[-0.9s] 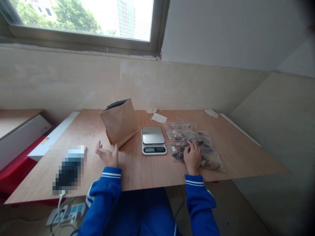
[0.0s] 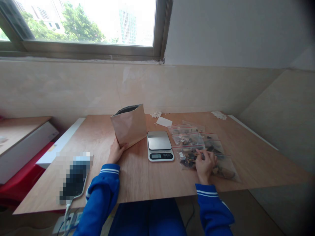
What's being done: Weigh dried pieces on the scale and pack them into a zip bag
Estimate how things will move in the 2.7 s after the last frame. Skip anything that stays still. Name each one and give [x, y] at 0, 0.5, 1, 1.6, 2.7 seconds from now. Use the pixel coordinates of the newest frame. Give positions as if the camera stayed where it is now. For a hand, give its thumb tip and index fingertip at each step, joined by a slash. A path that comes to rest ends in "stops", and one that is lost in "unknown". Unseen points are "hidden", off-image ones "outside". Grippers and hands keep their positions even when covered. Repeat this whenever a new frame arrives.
clear zip bag of dark dried pieces: [192, 159] [192, 158] [192, 158] [147, 152] [135, 157]
left hand: [126, 144]/[122, 137] [125, 144]/[118, 137] [118, 151]/[114, 148] [146, 158]/[151, 160] [143, 163]/[144, 165]
right hand: [198, 150]/[197, 153] [200, 150]/[199, 153] [198, 151]/[203, 147] [159, 156]/[151, 152] [145, 159]/[139, 159]

